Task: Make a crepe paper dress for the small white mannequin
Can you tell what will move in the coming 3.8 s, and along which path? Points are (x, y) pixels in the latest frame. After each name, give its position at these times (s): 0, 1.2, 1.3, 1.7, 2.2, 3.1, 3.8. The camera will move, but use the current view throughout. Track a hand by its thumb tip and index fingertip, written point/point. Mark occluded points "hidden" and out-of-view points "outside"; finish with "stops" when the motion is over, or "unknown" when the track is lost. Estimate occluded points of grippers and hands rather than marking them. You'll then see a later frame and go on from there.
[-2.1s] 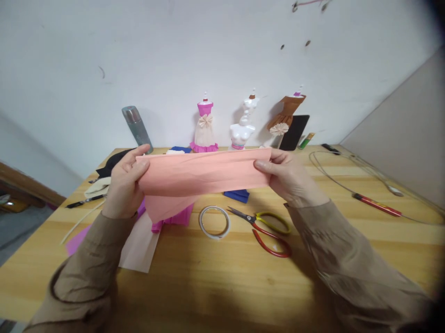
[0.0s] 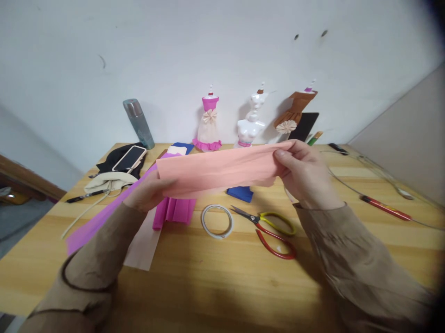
peach crepe paper sheet: (219, 170) (221, 168) (223, 166) (223, 166) (226, 171) (215, 201) (226, 245)
left hand: (181, 176)/(188, 164) (175, 169)/(177, 163) (173, 170)/(173, 165) (165, 167)/(162, 162) (158, 168)/(156, 161) (202, 213)/(206, 176) (228, 259)/(202, 250)
right hand: (271, 151)/(277, 150) (267, 166)/(269, 157) (268, 165)/(275, 153) (274, 163)/(279, 153) (288, 163)/(286, 151) (245, 202)/(222, 201) (248, 203)/(251, 209)

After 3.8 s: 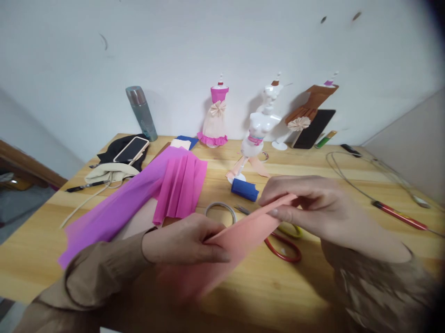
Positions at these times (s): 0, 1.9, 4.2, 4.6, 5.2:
peach crepe paper sheet: (233, 248) (241, 223) (169, 179) stops
magenta crepe paper sheet: (181, 186) (181, 186) hidden (249, 278) (242, 279)
white tape roll: (220, 216) (220, 216) hidden hidden (213, 203)
left hand: (233, 261)/(205, 250) (220, 251)/(218, 243) unknown
right hand: (261, 204)/(262, 211) (266, 187)/(262, 193) unknown

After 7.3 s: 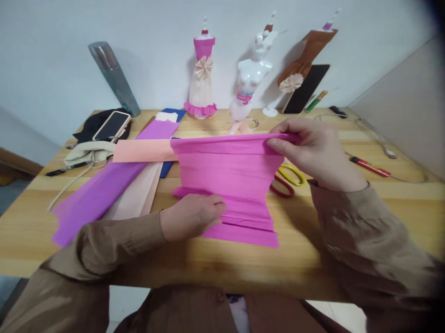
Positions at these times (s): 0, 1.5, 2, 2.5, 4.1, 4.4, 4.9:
magenta crepe paper sheet: (226, 185) (240, 202) (255, 196) (213, 190) (203, 191) (202, 192) (201, 188)
right hand: (266, 143)/(271, 146) (286, 132)/(289, 136) (313, 107)/(301, 126) unknown

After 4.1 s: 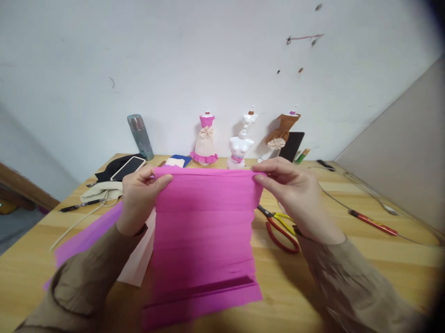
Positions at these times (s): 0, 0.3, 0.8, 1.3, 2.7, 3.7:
magenta crepe paper sheet: (205, 240) (204, 241) (203, 237) (219, 232) (213, 213) (213, 198)
right hand: (255, 175)/(254, 171) (257, 172)/(250, 173) (255, 171)/(257, 180) (261, 163)/(262, 173) (263, 183)/(256, 186) (241, 184)/(239, 183)

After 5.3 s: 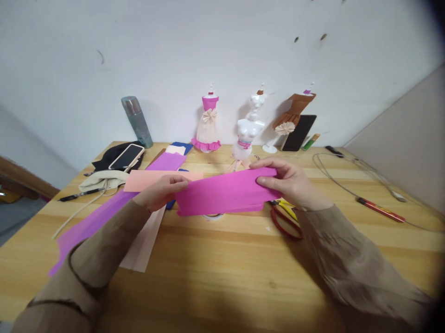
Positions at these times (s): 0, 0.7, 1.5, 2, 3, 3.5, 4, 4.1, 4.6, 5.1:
magenta crepe paper sheet: (224, 192) (220, 186) (216, 189) (220, 191) (205, 186) (205, 187) (213, 190) (217, 189) (226, 189) (217, 196)
left hand: (190, 182)/(190, 187) (193, 181)/(195, 175) (186, 171)/(184, 160) (189, 184)/(179, 180) (172, 166)/(178, 161) unknown
right hand: (254, 178)/(250, 168) (249, 172)/(248, 169) (247, 168)/(252, 144) (250, 169)/(253, 166) (247, 199)/(237, 169) (242, 185)/(242, 170) (252, 177)/(249, 165) (255, 173)/(252, 164) (261, 169)/(261, 170) (258, 166)/(258, 178)

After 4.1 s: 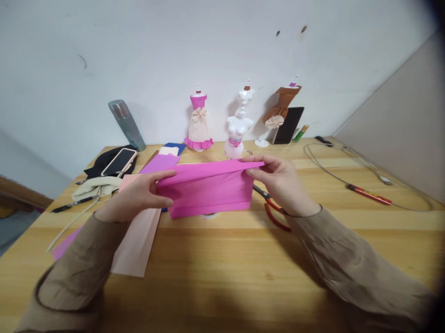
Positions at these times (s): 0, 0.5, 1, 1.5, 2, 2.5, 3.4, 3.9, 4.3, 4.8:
magenta crepe paper sheet: (209, 188) (218, 188) (209, 195) (203, 200) (202, 198) (199, 203) (205, 254) (217, 261) (216, 241) (204, 199)
left hand: (174, 204)/(179, 173) (181, 206)/(194, 187) (177, 185)/(177, 188) (173, 171)/(178, 176) (180, 180)/(179, 175) (173, 179)/(159, 153) (223, 301)/(223, 238) (228, 296)/(223, 231) (211, 247)/(210, 242) (199, 200)/(199, 196)
right hand: (244, 169)/(242, 161) (250, 165)/(250, 166) (246, 163)/(248, 174) (235, 176)/(234, 171) (230, 179)/(228, 172) (220, 192)/(219, 175) (232, 248)/(222, 225) (243, 246)/(238, 249) (239, 206)/(231, 201) (244, 199)/(240, 186)

